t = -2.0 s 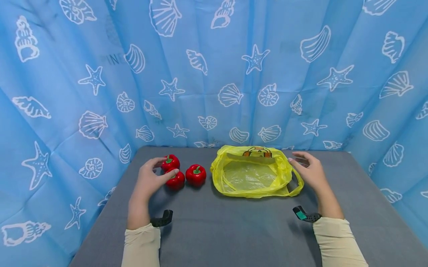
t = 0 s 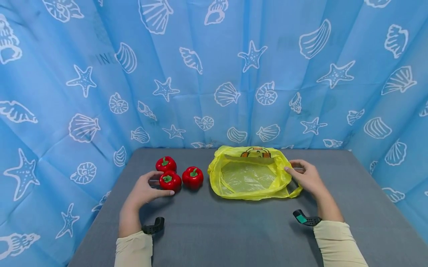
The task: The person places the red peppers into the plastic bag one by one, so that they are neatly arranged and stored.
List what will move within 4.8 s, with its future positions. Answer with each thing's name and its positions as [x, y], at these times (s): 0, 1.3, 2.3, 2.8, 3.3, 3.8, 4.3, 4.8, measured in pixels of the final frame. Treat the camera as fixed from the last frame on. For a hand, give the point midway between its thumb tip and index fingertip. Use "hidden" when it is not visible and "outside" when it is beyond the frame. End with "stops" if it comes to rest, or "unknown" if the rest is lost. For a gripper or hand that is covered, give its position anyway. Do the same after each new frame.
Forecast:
red bell pepper: [171, 182] [171, 181] [170, 180] [167, 178] [167, 175] [168, 174] [169, 172] [172, 171]

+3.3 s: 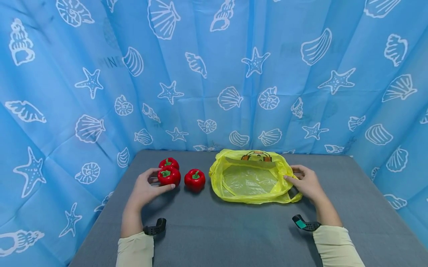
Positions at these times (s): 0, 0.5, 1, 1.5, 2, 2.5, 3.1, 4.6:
red bell pepper: [169, 177] [170, 175] [172, 173] [175, 172] [184, 172] [190, 173] [195, 175] [221, 180]

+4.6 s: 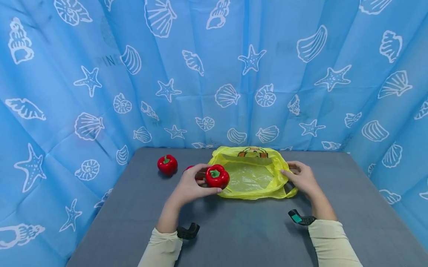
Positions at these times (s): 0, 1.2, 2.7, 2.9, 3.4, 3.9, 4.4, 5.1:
red bell pepper: [217, 177] [255, 174] [264, 177] stops
left hand: [221, 178] [258, 174] [268, 177] [269, 178] [270, 178] [269, 178] [266, 175] [259, 167]

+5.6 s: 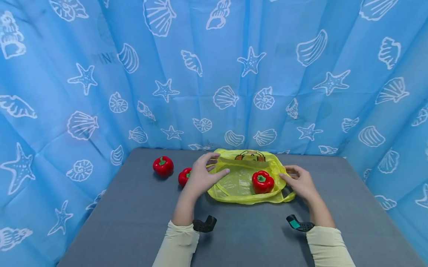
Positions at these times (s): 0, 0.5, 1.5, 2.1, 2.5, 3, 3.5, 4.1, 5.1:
red bell pepper: [185, 177] [185, 177] [185, 177] [189, 178] [188, 178] [189, 178] [189, 174] [192, 171] [207, 173]
left hand: [229, 162] [196, 163] [196, 173] [196, 176] [196, 177] [196, 176] [197, 173] [200, 169] [217, 171]

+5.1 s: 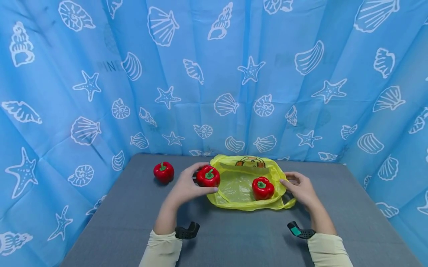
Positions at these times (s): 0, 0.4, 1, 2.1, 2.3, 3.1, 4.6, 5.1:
red bell pepper: [208, 177] [217, 181] [229, 181] [241, 182] [241, 182] [242, 184] stops
left hand: [217, 176] [225, 179] [238, 180] [249, 179] [249, 180] [249, 181] [251, 183] [251, 184]

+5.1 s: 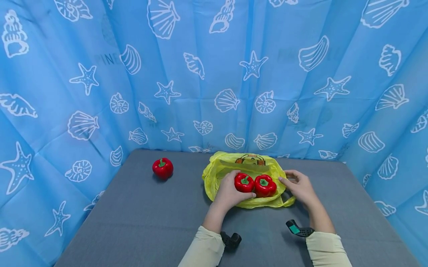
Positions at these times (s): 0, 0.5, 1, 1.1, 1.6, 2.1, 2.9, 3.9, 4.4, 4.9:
left hand: [251, 182] [251, 181] [249, 175] [248, 174] [245, 169] [237, 168] [203, 168] [167, 163] [163, 165] [163, 167]

